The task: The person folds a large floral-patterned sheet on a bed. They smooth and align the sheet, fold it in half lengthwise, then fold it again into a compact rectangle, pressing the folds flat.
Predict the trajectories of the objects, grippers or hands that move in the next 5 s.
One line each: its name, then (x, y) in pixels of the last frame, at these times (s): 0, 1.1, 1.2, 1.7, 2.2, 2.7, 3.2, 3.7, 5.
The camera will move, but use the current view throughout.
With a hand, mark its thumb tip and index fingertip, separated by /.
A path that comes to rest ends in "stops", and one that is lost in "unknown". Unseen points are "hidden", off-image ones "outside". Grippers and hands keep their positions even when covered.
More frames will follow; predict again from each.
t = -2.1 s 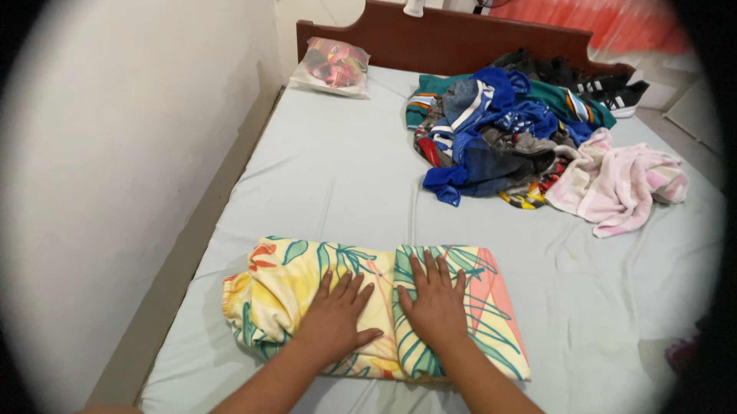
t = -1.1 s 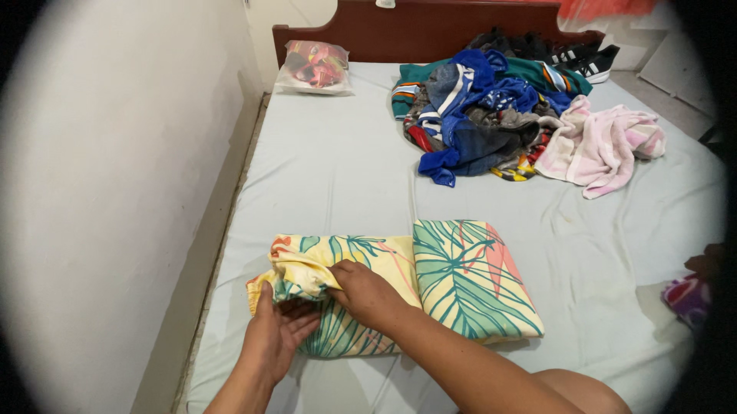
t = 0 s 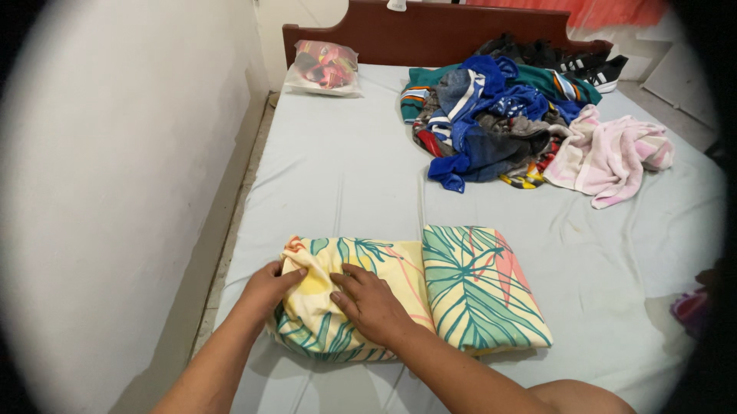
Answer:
yellow floral-patterned sheet: (405, 293) (406, 295) (407, 294) (408, 294) (406, 298) (389, 299) stops
left hand: (303, 269)/(299, 267) (276, 252)/(273, 266) (258, 256)/(258, 271) (352, 278)/(333, 248) (332, 283)/(310, 262) (328, 279)/(307, 260) (327, 277)/(306, 258) (328, 276)/(308, 258) (432, 243)/(425, 246)
right hand: (334, 295)/(334, 275) (325, 345)/(323, 295) (325, 345)/(324, 298) (364, 287)/(373, 254) (360, 293)/(367, 263) (391, 278)/(396, 239) (459, 278)/(463, 235) (412, 291)/(416, 258) (461, 241)/(459, 245)

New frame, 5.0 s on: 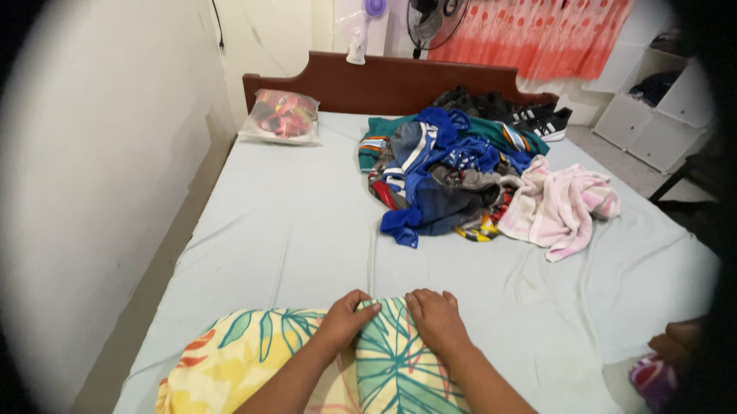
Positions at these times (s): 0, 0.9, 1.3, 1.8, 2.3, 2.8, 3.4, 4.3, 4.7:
yellow floral-patterned sheet: (340, 368) (329, 367) (325, 374) (323, 382) (341, 377) (331, 381) (336, 359) (337, 366) (330, 365)
left hand: (381, 303)/(375, 305) (405, 356)/(398, 320) (404, 354)/(399, 318) outside/(390, 348) outside/(346, 392) outside (345, 406)/(342, 378) (378, 372)/(372, 356) (370, 369)/(372, 355)
right hand: (411, 300)/(411, 303) (417, 342)/(408, 312) (415, 340)/(406, 310) (411, 348)/(414, 317) (382, 399)/(401, 353) outside/(387, 363) (354, 358)/(354, 324) (383, 346)/(375, 320) (374, 345)/(375, 315)

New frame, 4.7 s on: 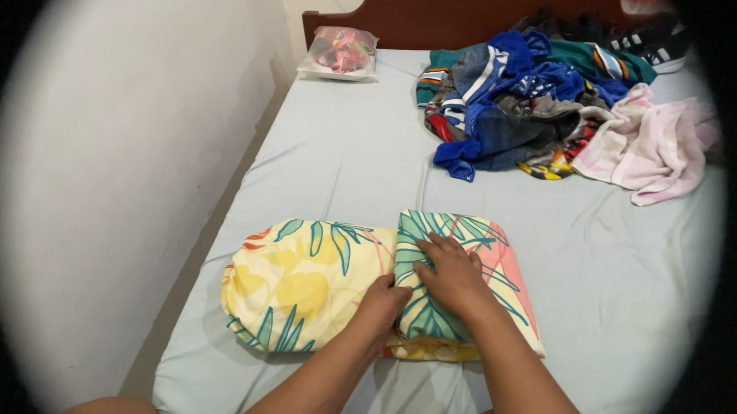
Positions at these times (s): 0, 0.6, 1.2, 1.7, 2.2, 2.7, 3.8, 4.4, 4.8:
yellow floral-patterned sheet: (375, 283) (385, 295) (420, 275) (402, 263) (372, 257) (399, 269) (440, 264) (432, 265) (440, 270)
left hand: (412, 289)/(416, 280) (341, 246)/(338, 227) (273, 228)/(241, 207) (395, 259)/(383, 228) (448, 280)/(430, 239) (503, 315)/(491, 268) (474, 309)/(475, 298) (429, 304)/(427, 295) (439, 321)/(439, 310)
right hand: (418, 268)/(421, 243) (461, 282)/(449, 229) (605, 229)/(601, 200) (471, 262)/(496, 236) (464, 275)/(483, 238) (612, 242)/(614, 228) (520, 299)/(520, 293) (502, 312)/(506, 310) (513, 325)/(521, 321)

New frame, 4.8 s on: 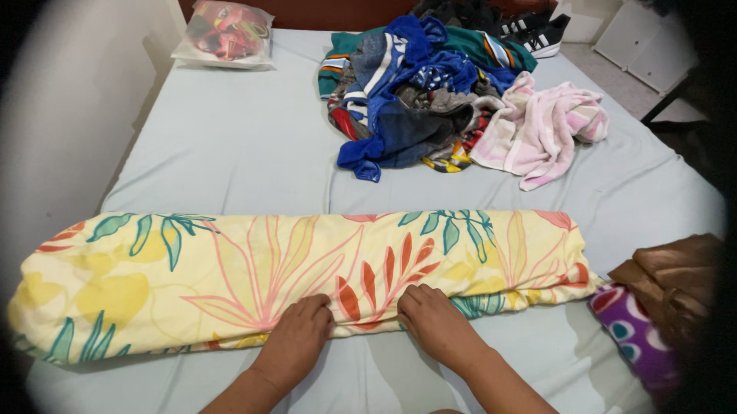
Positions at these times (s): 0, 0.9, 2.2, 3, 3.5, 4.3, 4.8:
yellow floral-patterned sheet: (325, 274) (328, 272) (338, 282) (335, 277) (334, 276) (332, 274) (363, 270)
left hand: (329, 328)/(328, 316) (372, 313)/(372, 304) (470, 279)/(461, 276) (464, 297)/(465, 292) (466, 295)/(466, 290) (480, 301)/(488, 290) (491, 288)/(494, 282)
right hand: (399, 320)/(406, 314) (520, 278)/(513, 271) (572, 233)/(567, 215) (562, 228)/(562, 238) (565, 258)/(557, 256) (564, 224)/(563, 233) (571, 224)/(589, 217)

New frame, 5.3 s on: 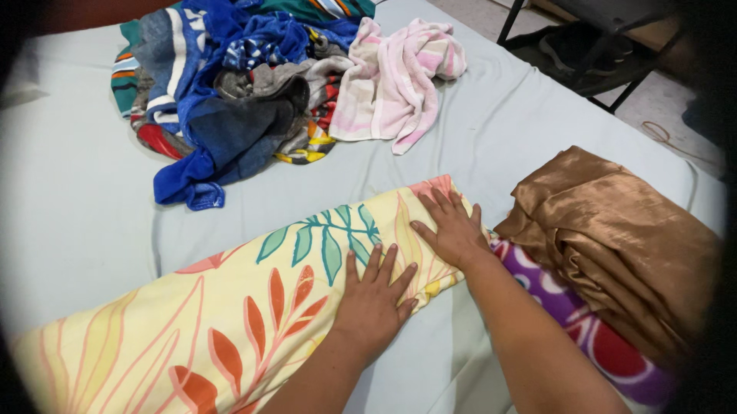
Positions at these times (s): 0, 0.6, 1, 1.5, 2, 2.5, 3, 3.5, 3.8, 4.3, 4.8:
yellow floral-patterned sheet: (240, 322) (222, 332) (219, 331) (225, 327) (230, 327) (213, 334) (232, 332) (208, 351) (193, 357) (159, 378) (160, 374)
left hand: (414, 301)/(416, 262) (339, 350)/(321, 288) (338, 346)/(320, 283) (341, 348)/(323, 285) (368, 291)/(347, 252) (319, 301)/(280, 255) (252, 345)/(208, 297) (253, 343)/(213, 296) (247, 345)/(207, 300) (240, 360)/(207, 308) (152, 372)/(117, 329)
right hand: (412, 227)/(422, 196) (418, 213)/(431, 185) (339, 245)/(350, 212) (396, 225)/(404, 195) (413, 216)/(423, 195) (413, 219)/(422, 196) (417, 217)/(425, 194) (295, 265)/(292, 231) (235, 303)/(233, 271) stops

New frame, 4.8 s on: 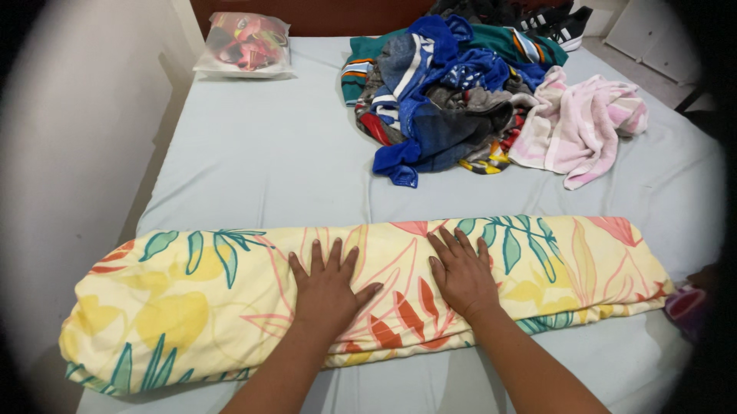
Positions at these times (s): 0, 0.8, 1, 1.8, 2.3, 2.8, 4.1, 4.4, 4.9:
yellow floral-patterned sheet: (368, 293) (350, 298) (346, 301) (351, 295) (342, 293) (337, 298) (355, 283) (347, 287) (339, 296)
left hand: (377, 286)/(352, 248) (307, 309)/(290, 265) (283, 320)/(267, 274) (238, 391)/(250, 330) (226, 356)/(233, 348) (227, 374)/(241, 348) (134, 317)/(115, 289) (130, 329)/(122, 303) (128, 311)/(125, 297)
right hand: (433, 259)/(433, 236) (410, 284)/(417, 252) (378, 308)/(383, 267) (301, 330)/(308, 279) (311, 356)/(308, 317) (300, 373)/(301, 359) (186, 357)/(176, 307) (188, 352)/(179, 303) unknown

